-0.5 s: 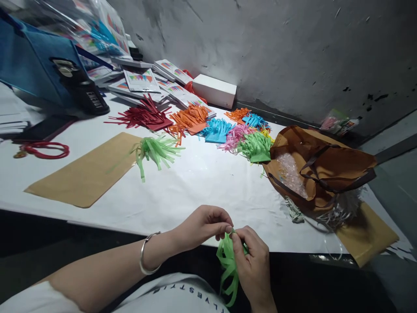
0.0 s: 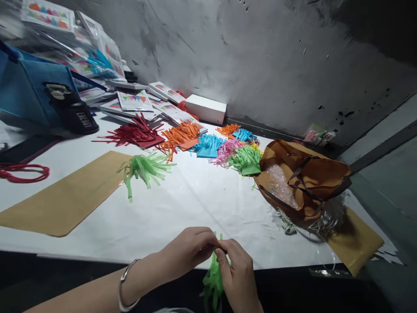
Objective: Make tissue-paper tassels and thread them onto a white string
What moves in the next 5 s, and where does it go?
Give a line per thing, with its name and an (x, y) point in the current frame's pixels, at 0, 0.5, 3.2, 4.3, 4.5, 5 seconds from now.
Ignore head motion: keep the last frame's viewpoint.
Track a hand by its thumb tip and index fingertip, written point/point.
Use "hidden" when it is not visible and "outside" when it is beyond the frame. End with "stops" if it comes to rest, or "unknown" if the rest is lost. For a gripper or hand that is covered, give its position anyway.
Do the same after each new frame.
green tissue tassel: (214, 276) (215, 266) (156, 160) stops
stack of green fringed tissue: (248, 161) (248, 161) (263, 152) (255, 155) stops
stack of yellow fringed tissue: (256, 149) (256, 149) (246, 167) (240, 153) (241, 155) (237, 158)
left hand: (211, 244)/(215, 251) (209, 235)/(211, 242) (255, 162)/(256, 159) (234, 166)/(237, 168) (234, 160)/(235, 163) (240, 167)/(241, 171)
right hand: (220, 250)/(213, 248) (214, 238)/(211, 241) (269, 160)/(273, 158) (289, 222)/(283, 217) (289, 221)/(281, 215) (243, 172)/(241, 169)

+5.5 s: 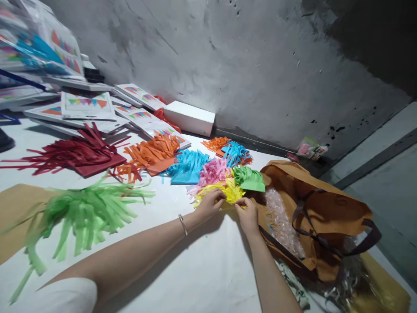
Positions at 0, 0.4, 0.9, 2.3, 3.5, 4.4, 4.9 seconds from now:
stack of yellow fringed tissue: (225, 193) (223, 192) (224, 193) (225, 192) (233, 208) stops
yellow fringed tissue tassel: hidden hidden hidden hidden (242, 202) outside outside
left hand: (223, 200)/(226, 201) (226, 201)/(227, 203) (224, 201)/(227, 203) (228, 205)/(229, 207) (225, 180)/(225, 179) outside/(284, 307) outside
right hand: (233, 201)/(235, 201) (230, 205)/(226, 198) (229, 208)/(227, 209) (235, 209)/(229, 207) (270, 218)/(263, 221) outside outside

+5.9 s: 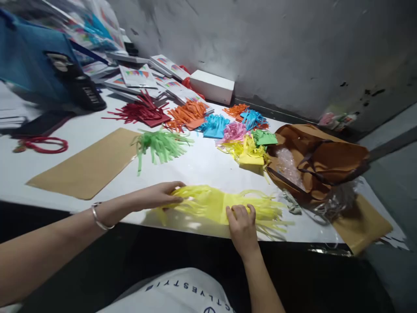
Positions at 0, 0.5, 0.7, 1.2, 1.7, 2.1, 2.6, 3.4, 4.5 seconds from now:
left hand: (187, 200)/(188, 193) (205, 222)/(207, 222) (205, 219)/(208, 221) (202, 217)/(209, 218) (205, 219)/(208, 220) (203, 218)/(207, 221) (201, 216)/(206, 221) (205, 195)/(204, 199) (204, 201)/(202, 205)
right hand: (235, 214)/(227, 208) (225, 228)/(227, 216) (251, 222)/(254, 215) (230, 224)/(225, 220) (296, 225)/(296, 218) (286, 201)/(289, 199) (225, 220)/(220, 223) (227, 199)/(228, 206) (228, 207)/(226, 211)

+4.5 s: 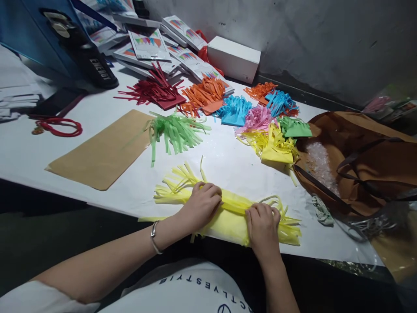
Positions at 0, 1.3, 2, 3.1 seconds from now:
left hand: (222, 200)/(220, 204) (220, 200)/(217, 204) (224, 204)/(223, 209) (231, 207)/(228, 211)
right hand: (249, 210)/(246, 214) (249, 208)/(248, 211) (234, 209)/(230, 213) (239, 207)/(235, 209)

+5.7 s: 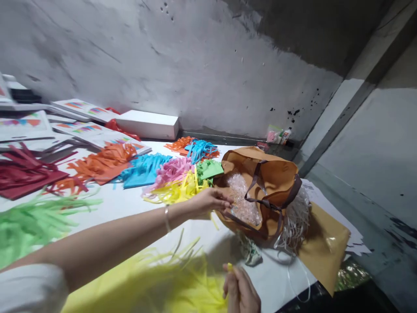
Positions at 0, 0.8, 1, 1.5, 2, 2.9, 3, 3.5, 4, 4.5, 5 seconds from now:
yellow fringed tissue tassel: (218, 291) outside outside outside outside outside outside (8, 273) stops
yellow fringed tissue tassel: (140, 285) (140, 285) (140, 285) (140, 285) (140, 285) (140, 285) (140, 285) (141, 286) outside outside outside
left hand: (233, 205)/(230, 205) outside outside outside outside outside outside outside outside outside outside
right hand: (233, 278)/(226, 268) outside outside outside outside outside outside outside outside/(232, 294) outside outside

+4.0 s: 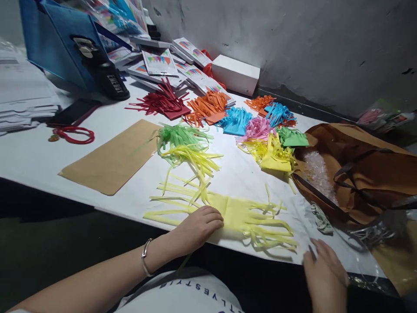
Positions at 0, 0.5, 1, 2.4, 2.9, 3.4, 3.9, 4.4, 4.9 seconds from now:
yellow fringed tissue tassel: (231, 216) (227, 212) (231, 212) (226, 212) (226, 218) (230, 217) (225, 217) (230, 224) (230, 222)
left hand: (215, 225)/(225, 229) (212, 218)/(217, 223) (220, 201)/(216, 206) (221, 203)/(216, 204) (221, 212)/(218, 216) (220, 206)/(219, 209) (224, 214)/(222, 218) (221, 214)/(220, 219) (226, 219)/(223, 223)
right hand: (307, 246)/(306, 234) (243, 228)/(236, 228) (240, 215)/(238, 208) (235, 216)/(233, 214) (235, 221)/(231, 221) (242, 217)/(237, 215) (228, 220)/(225, 219) (245, 227)/(240, 228) (237, 227)/(231, 224)

